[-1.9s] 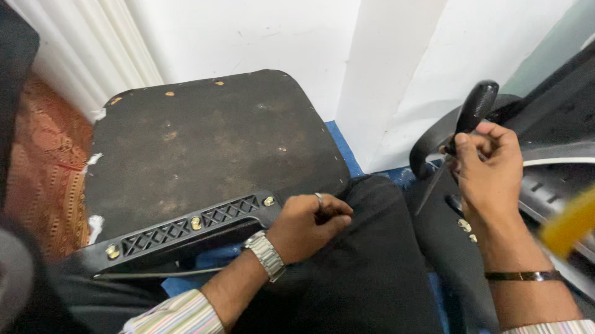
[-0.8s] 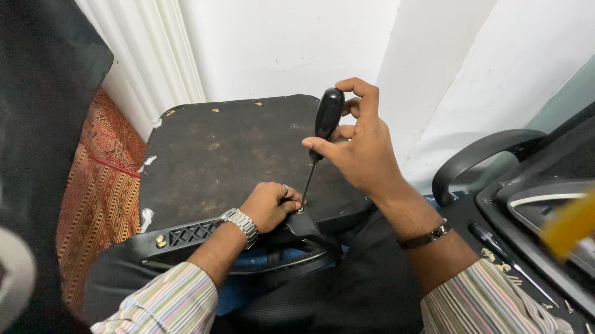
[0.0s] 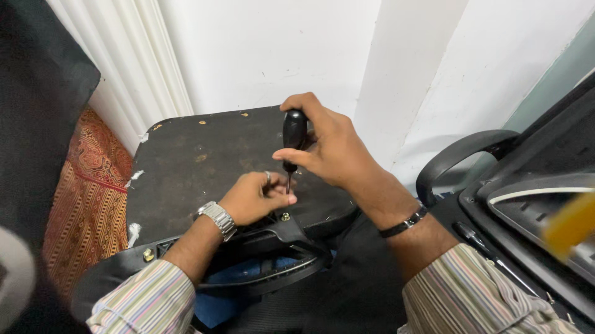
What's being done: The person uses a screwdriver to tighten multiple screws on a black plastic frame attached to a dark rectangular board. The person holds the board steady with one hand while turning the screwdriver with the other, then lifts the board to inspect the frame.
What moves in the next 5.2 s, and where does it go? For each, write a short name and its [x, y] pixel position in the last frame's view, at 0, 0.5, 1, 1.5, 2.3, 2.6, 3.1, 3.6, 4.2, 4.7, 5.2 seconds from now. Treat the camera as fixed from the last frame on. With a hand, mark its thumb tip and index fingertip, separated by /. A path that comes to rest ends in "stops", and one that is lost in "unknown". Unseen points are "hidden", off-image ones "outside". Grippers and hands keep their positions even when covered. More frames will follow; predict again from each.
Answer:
left hand: [292, 200]/[290, 190] [304, 174]/[305, 160] [295, 190]/[298, 186] [298, 201]/[298, 197] [295, 202]/[296, 199] [298, 202]/[302, 199] [300, 172]/[296, 161] [293, 173]/[293, 152] [295, 205]/[297, 200] [292, 199]/[292, 186] [294, 188]/[298, 180]
right hand: [271, 155]/[285, 107] [275, 151]/[295, 122] [278, 148]/[276, 117] [271, 145]/[266, 113] [283, 145]/[282, 112] [274, 140]/[272, 112] [274, 152]/[290, 127] [283, 143]/[270, 104] [268, 146]/[269, 116] [268, 146]/[273, 117] [271, 168]/[269, 125]

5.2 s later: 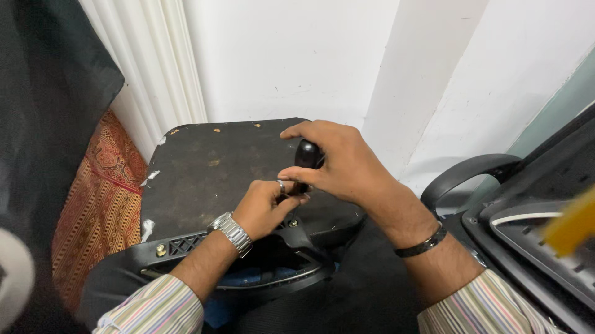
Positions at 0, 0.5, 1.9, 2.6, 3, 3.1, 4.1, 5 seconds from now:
left hand: [304, 198]/[308, 191] [300, 208]/[305, 205] [313, 193]/[312, 182] [308, 209]/[310, 205] [306, 209]/[308, 205] [308, 208]/[309, 208] [310, 216]/[308, 208] [308, 183]/[313, 169]
right hand: [286, 177]/[287, 136] [283, 178]/[282, 147] [299, 179]/[300, 148] [312, 179]/[316, 153] [310, 167]/[332, 154] [288, 179]/[281, 142] [302, 166]/[326, 149] [292, 168]/[293, 144]

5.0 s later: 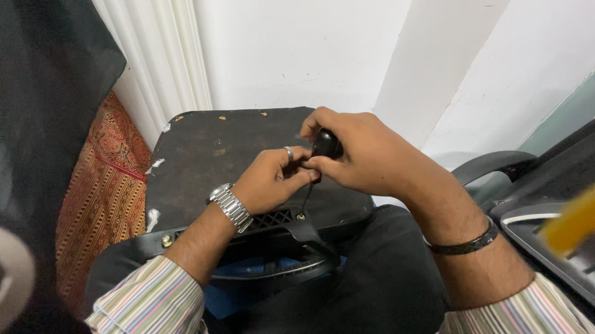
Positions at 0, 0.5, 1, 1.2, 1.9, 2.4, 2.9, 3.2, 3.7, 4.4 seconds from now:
left hand: [316, 177]/[321, 163] [320, 186]/[319, 157] [323, 189]/[323, 160] [321, 181]/[324, 166] [309, 203]/[312, 200] [308, 206]/[311, 203] [321, 187]/[314, 175] [313, 203]/[306, 200] [312, 200]/[312, 197] [314, 175]/[311, 177]
right hand: [302, 161]/[303, 135] [304, 156]/[324, 139] [307, 157]/[310, 142] [300, 159]/[301, 138] [296, 160]/[306, 126] [302, 159]/[326, 135] [300, 160]/[320, 146] [301, 168]/[321, 149] [314, 164]/[307, 141] [296, 161]/[297, 135]

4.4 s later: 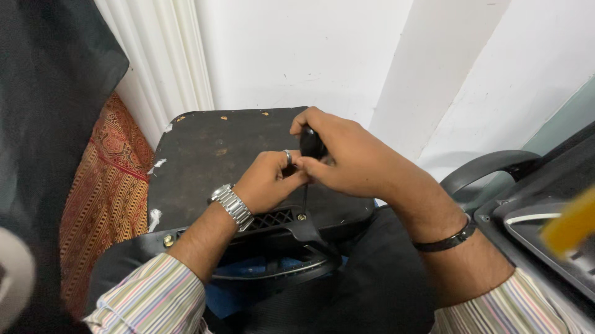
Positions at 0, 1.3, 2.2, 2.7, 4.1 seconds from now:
left hand: [314, 173]/[310, 176] [307, 209]/[310, 204] [310, 209]/[310, 208] [314, 179]/[318, 169] [292, 189]/[300, 190]
right hand: [294, 160]/[295, 134] [319, 164]/[301, 142] [307, 166]/[311, 140] [300, 156]/[304, 142] [308, 154]/[311, 120]

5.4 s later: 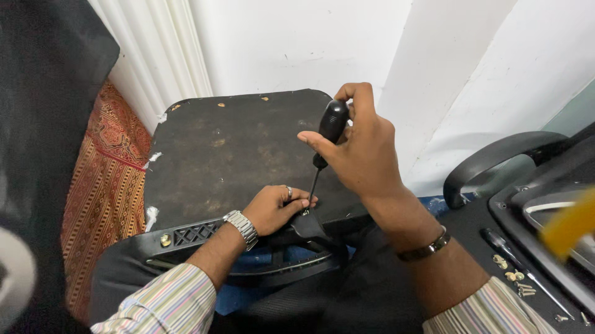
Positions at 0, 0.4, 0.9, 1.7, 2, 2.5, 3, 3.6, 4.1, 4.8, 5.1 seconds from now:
black-handled screwdriver: [324, 149] [317, 155] [313, 156] [306, 152] [315, 153] [310, 164] [327, 157] [318, 159] [316, 153] [313, 153] [310, 154]
left hand: [307, 203]/[314, 200] [309, 206]/[313, 199] [311, 185]/[312, 177] [306, 171]/[308, 163] [318, 174]/[318, 167] [311, 206]/[312, 203] [313, 207]/[315, 205] [326, 208]/[301, 217] [322, 174]/[304, 190] [319, 172]/[317, 169] [309, 174]/[314, 168]
right hand: [301, 132]/[337, 103] [303, 152]/[316, 117] [293, 156]/[296, 127] [303, 154]/[313, 122] [297, 147]/[295, 124] [294, 165]/[299, 138] [309, 154]/[336, 140] [308, 156]/[306, 133] [304, 151]/[316, 119] [306, 153]/[301, 111] [300, 155]/[298, 125]

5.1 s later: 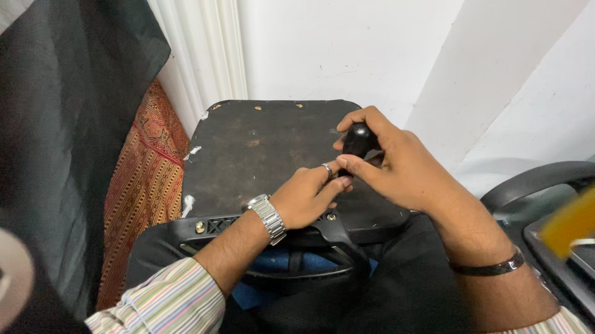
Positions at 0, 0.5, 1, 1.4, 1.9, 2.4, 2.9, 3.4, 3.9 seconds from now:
black-handled screwdriver: [350, 161] [350, 162] [353, 161] [351, 164] [358, 165] [362, 165] [359, 163] [356, 169] [353, 170]
left hand: [346, 180]/[350, 175] [346, 207]/[347, 189] [343, 211]/[340, 208] [343, 211]/[340, 210] [366, 179]/[358, 162] [367, 185]/[363, 169] [363, 188]/[358, 174] [358, 191]/[345, 187] [358, 192]/[360, 181]
right hand: [342, 160]/[344, 132] [331, 162]/[350, 126] [342, 160]/[352, 112] [353, 160]/[350, 121] [344, 155]/[361, 127] [368, 159]/[374, 120] [360, 161]/[354, 131] [345, 170]/[351, 136] [340, 167]/[366, 142]

